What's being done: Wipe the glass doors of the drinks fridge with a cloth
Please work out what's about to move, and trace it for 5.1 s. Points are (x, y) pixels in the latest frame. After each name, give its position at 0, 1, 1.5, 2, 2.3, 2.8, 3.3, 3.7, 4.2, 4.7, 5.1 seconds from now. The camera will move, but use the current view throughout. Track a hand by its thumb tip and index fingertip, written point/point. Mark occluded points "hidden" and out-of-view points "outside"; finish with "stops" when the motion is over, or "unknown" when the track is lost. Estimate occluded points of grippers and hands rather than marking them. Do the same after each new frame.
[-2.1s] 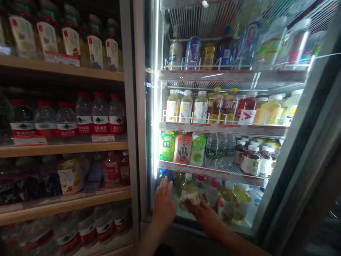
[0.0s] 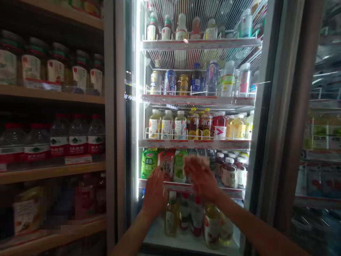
beige cleaning cloth: (196, 164) (159, 129) (138, 109) (159, 94) (231, 113) (210, 117) (140, 120) (156, 126) (137, 130) (164, 153) (169, 166)

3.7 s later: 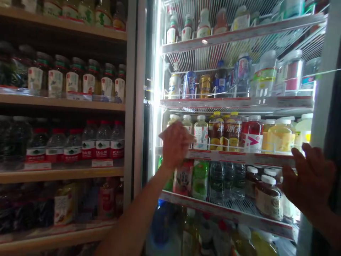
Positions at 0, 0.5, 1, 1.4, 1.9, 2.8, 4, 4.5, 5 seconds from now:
beige cleaning cloth: (175, 134) (155, 138) (184, 165) (189, 181) (181, 189) (176, 175) (264, 195) (324, 251) (243, 241)
left hand: (193, 146)/(193, 132) (179, 148)/(175, 134) (188, 175)/(187, 162) (188, 192)/(192, 180) (180, 200)/(187, 191) (148, 218)/(149, 208) (201, 232)/(208, 216) (211, 229)/(217, 211) (196, 224)/(201, 202)
right hand: (281, 164)/(291, 146) (277, 165)/(293, 147) (237, 192)/(236, 176) (234, 198)/(232, 183) (239, 208)/(237, 192) (172, 201)/(162, 192) (258, 223)/(253, 205) (315, 252)/(319, 232) (244, 237)/(228, 220)

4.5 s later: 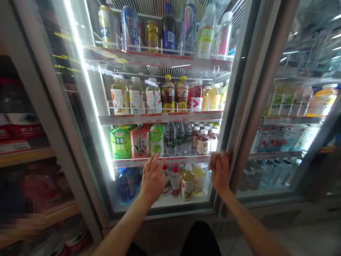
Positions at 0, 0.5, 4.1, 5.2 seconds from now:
beige cleaning cloth: (219, 160) (182, 172) (188, 47) (171, 132)
left hand: (161, 173)/(166, 160) (150, 174)/(152, 158) (124, 99)/(116, 81) (137, 158)/(137, 141)
right hand: (216, 162)/(218, 151) (183, 170)/(173, 163) (182, 65)/(181, 43) (172, 141)/(162, 132)

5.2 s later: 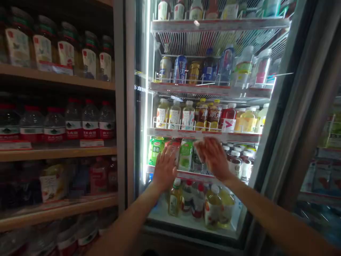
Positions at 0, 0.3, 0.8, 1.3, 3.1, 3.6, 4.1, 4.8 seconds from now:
beige cleaning cloth: (207, 149) (210, 138) (186, 166) (179, 153) (148, 140) (163, 142) (151, 151) (189, 172)
left hand: (173, 167)/(175, 152) (170, 173)/(171, 157) (162, 177)/(163, 162) (156, 178)/(157, 163) (158, 142)/(152, 132) (175, 148)/(171, 136) (163, 156)/(159, 145) (183, 179)/(192, 175)
right hand: (206, 157)/(199, 148) (204, 157)/(199, 147) (190, 165)/(180, 160) (179, 165)/(171, 158) (229, 164)/(243, 152) (228, 165)/(244, 152) (222, 171)/(228, 157) (221, 176)/(223, 161)

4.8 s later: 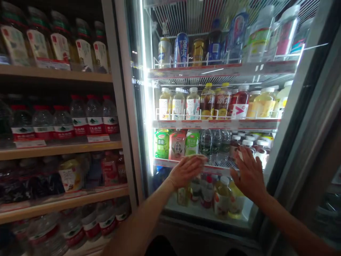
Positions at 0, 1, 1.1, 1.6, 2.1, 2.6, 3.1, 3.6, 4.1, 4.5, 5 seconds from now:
beige cleaning cloth: (196, 163) (172, 163) (155, 164) (159, 156) (168, 141) (170, 121) (193, 121) (208, 114) (211, 115) (214, 108) (307, 106)
left hand: (189, 170)/(198, 165) (177, 174)/(182, 165) (167, 170)/(166, 159) (170, 163)/(168, 152) (179, 151)/(177, 139) (177, 130)/(176, 118) (192, 128)/(196, 116) (204, 122)/(209, 111) (206, 124)/(214, 114) (212, 123)/(214, 105) (195, 133)/(190, 116)
right hand: (230, 165)/(233, 150) (236, 170)/(243, 154) (236, 171)/(245, 154) (236, 170)/(248, 155) (234, 169)/(244, 154) (229, 155)/(237, 139) (225, 141)/(230, 123) (229, 136)/(234, 118) (224, 137)/(229, 121) (217, 126)/(217, 108) (270, 114)/(279, 97)

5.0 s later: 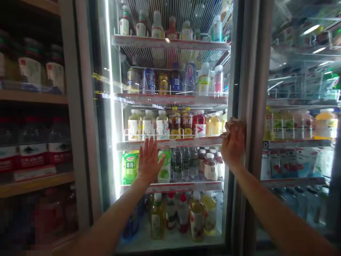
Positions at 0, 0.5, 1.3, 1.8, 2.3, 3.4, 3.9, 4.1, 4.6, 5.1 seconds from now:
beige cleaning cloth: (233, 129) (220, 112) (203, 167) (177, 187) (191, 189) (185, 216) (178, 179) (166, 217) (137, 183) (122, 219)
left hand: (163, 155)/(156, 140) (161, 162)/(156, 146) (162, 186)/(160, 170) (156, 201)/(158, 182) (150, 208)/(153, 187) (149, 224)/(153, 201) (136, 226)/(138, 204) (131, 227)/(133, 205) (111, 223)/(110, 202) (93, 234)/(94, 211)
right hand: (216, 135)/(218, 123) (203, 128)/(204, 116) (198, 183)/(198, 169) (185, 198)/(179, 184) (189, 205)/(184, 190) (189, 218)/(179, 206) (175, 214)/(170, 197) (166, 223)/(157, 209) (136, 217)/(128, 202) (122, 227)/(110, 217)

